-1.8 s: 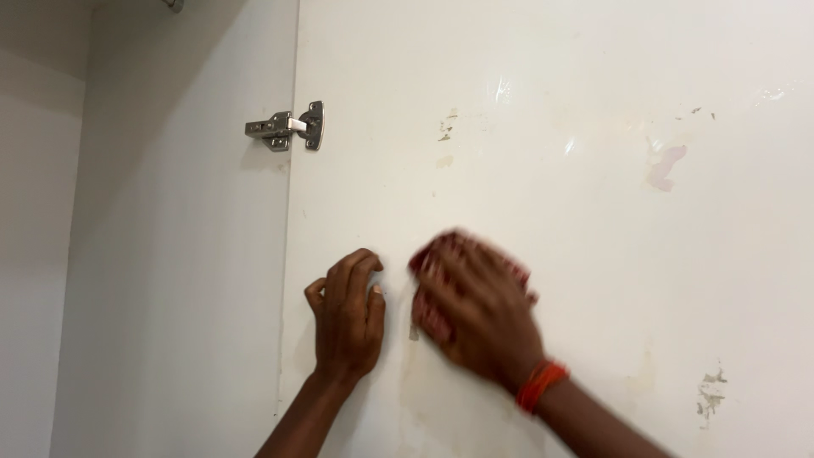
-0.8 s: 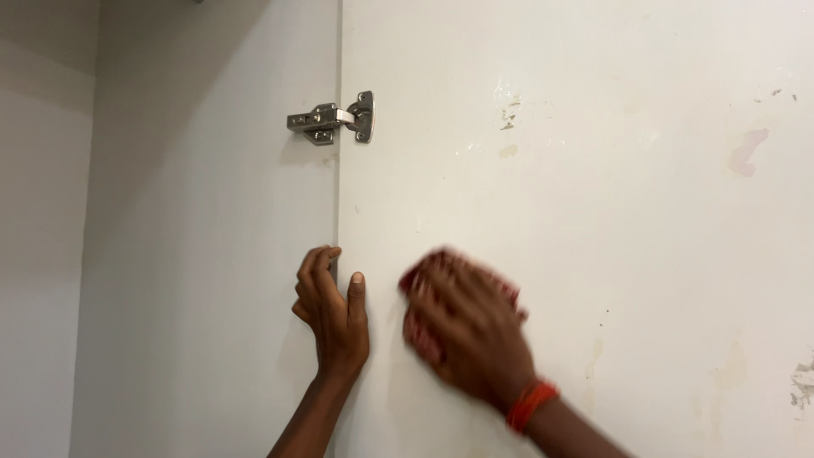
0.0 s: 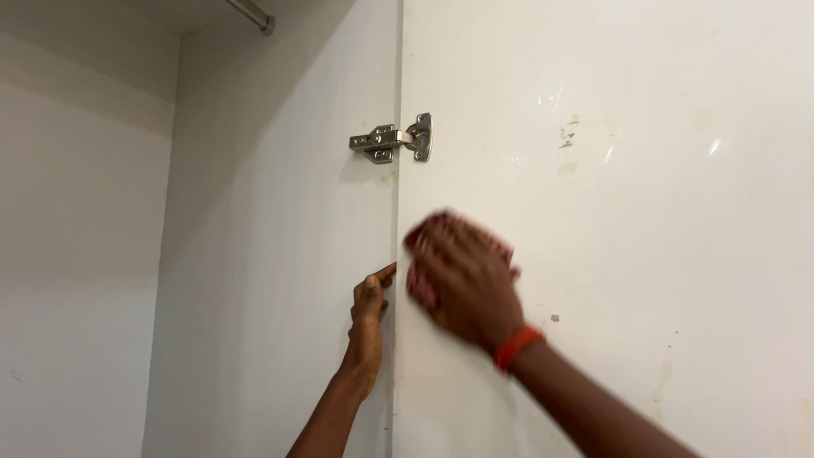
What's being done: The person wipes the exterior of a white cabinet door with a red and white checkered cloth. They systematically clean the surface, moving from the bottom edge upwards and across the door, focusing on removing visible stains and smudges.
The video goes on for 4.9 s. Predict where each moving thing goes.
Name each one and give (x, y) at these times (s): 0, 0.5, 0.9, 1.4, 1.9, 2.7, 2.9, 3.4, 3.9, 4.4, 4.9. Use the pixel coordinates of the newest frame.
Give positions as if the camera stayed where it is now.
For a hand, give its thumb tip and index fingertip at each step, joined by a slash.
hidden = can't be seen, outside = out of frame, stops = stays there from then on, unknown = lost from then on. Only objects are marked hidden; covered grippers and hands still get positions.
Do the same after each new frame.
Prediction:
red and white checkered cloth: (455, 261) (435, 357) (468, 313) (549, 445) (671, 433) (734, 373) (756, 316) (795, 419) outside outside outside
left hand: (375, 278)/(396, 271) (363, 280)/(395, 283) (373, 302)/(378, 297) (506, 389)/(484, 347) outside/(622, 435) (751, 331)/(756, 309) (772, 269)/(773, 245) (799, 344)/(795, 320) (789, 326)/(788, 294) outside outside
right hand: (413, 284)/(412, 245) (402, 390)/(390, 350) (430, 341)/(420, 296) outside/(501, 442) (627, 457)/(616, 411) (696, 398)/(704, 361) (716, 320)/(725, 286) (738, 419)/(734, 378) outside outside outside

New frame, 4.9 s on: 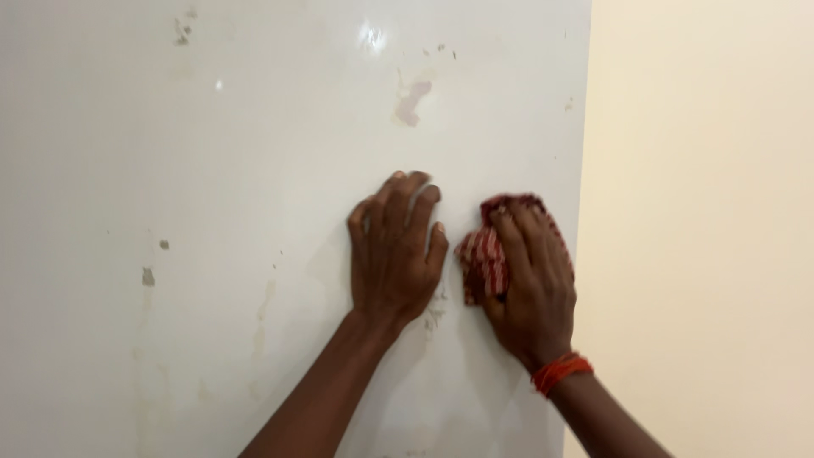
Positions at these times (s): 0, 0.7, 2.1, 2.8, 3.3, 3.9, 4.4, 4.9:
red and white checkered cloth: (511, 248) (491, 304) outside outside outside outside outside outside
left hand: (438, 230)/(436, 196) (430, 316)/(441, 269) outside/(412, 423) outside outside outside outside outside
right hand: (484, 267)/(502, 211) (471, 319)/(485, 267) outside/(472, 446) outside outside outside outside outside

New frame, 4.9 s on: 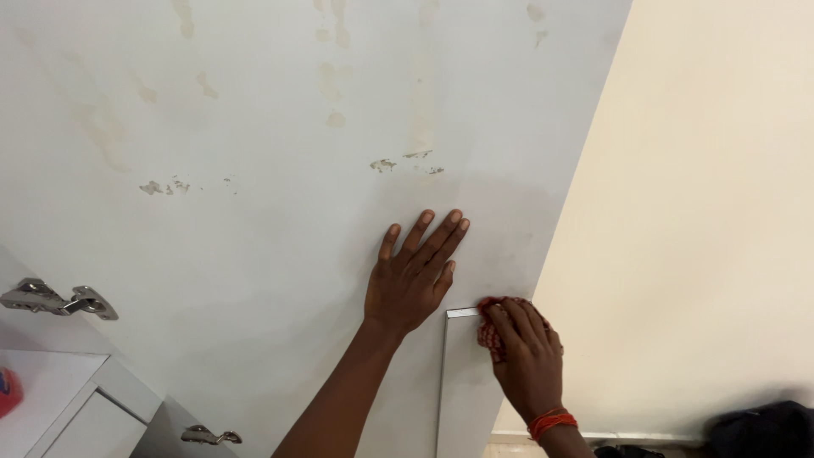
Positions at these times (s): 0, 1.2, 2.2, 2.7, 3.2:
red and white checkered cloth: (511, 331) (541, 324) (540, 328) (543, 323) (544, 316)
left hand: (450, 258)/(464, 223) (481, 321)/(505, 282) (517, 265)/(520, 261) (525, 268)/(527, 262) (523, 268)/(527, 262)
right hand: (495, 341)/(492, 306) (545, 308)/(544, 286) (537, 300)/(525, 303) (548, 297)/(536, 291) (547, 286)/(535, 282)

